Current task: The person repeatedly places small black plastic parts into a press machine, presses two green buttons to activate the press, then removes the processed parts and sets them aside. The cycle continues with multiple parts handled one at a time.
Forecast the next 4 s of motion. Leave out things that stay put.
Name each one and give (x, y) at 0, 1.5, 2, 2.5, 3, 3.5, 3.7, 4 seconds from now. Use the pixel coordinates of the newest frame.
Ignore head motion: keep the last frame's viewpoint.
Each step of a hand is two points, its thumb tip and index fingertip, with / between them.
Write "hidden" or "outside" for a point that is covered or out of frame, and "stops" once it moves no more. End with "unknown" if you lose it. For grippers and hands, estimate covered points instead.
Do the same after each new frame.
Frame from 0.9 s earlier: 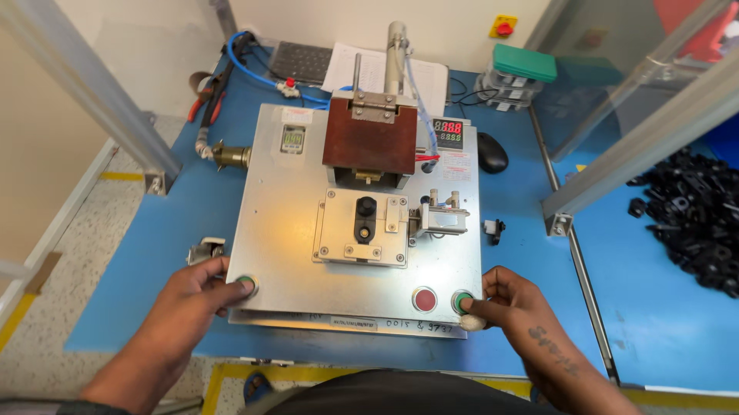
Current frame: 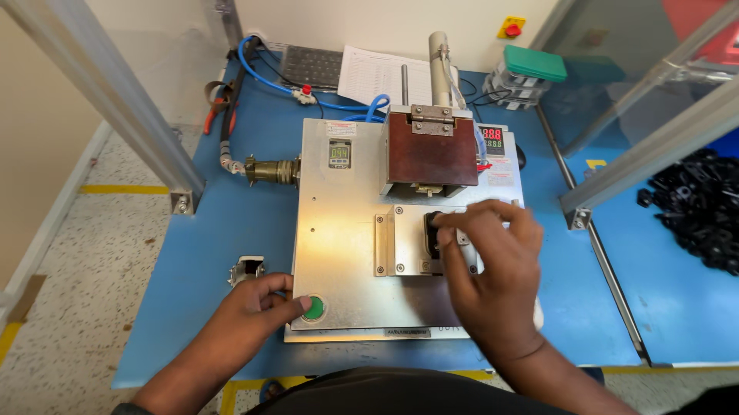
black plastic part with brass insert: (433, 235) (434, 236) (434, 236) (439, 233) (289, 232) (278, 304) (271, 305) (261, 305)
black plastic part with white base: (521, 228) (521, 228) (503, 229) (540, 247) (436, 233) (439, 230) (431, 236) (431, 236)
left hand: (308, 301)/(315, 301) (285, 309)/(283, 301) (275, 275)/(253, 253) (414, 236)/(401, 204) (286, 215)/(278, 210) (324, 305)/(313, 301) (311, 305)/(299, 301) (297, 307)/(288, 299)
right hand: (446, 235)/(441, 226) (497, 303)/(502, 306) (509, 220)/(512, 212) (549, 242)/(543, 237) (424, 228)/(436, 212) (429, 237)/(437, 213) (510, 283)/(538, 260) (504, 304)/(506, 304)

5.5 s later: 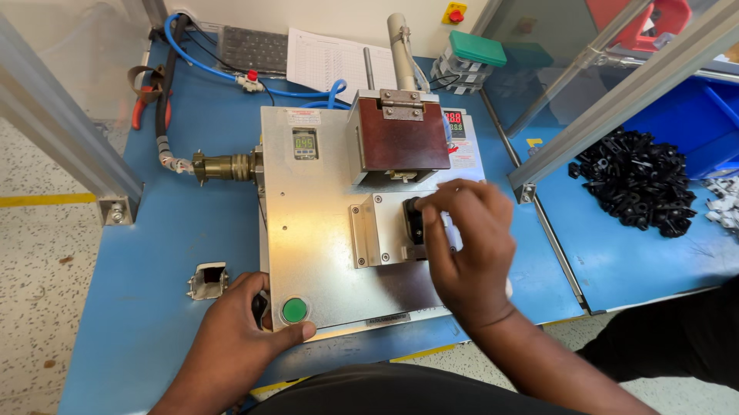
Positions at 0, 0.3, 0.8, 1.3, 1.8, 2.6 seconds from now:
black plastic part with brass insert: (260, 307) (260, 307) (252, 316) (234, 314) (254, 261) hidden
left hand: (318, 323)/(287, 291) (316, 325)/(287, 293) (300, 318)/(285, 307) (267, 308)/(256, 310) (268, 271)/(243, 245) (382, 219)/(370, 205)
right hand: (426, 206)/(423, 205) (430, 207)/(424, 202) (493, 241)/(503, 225) (475, 280)/(476, 280) (452, 275)/(454, 249) (425, 295)/(438, 293)

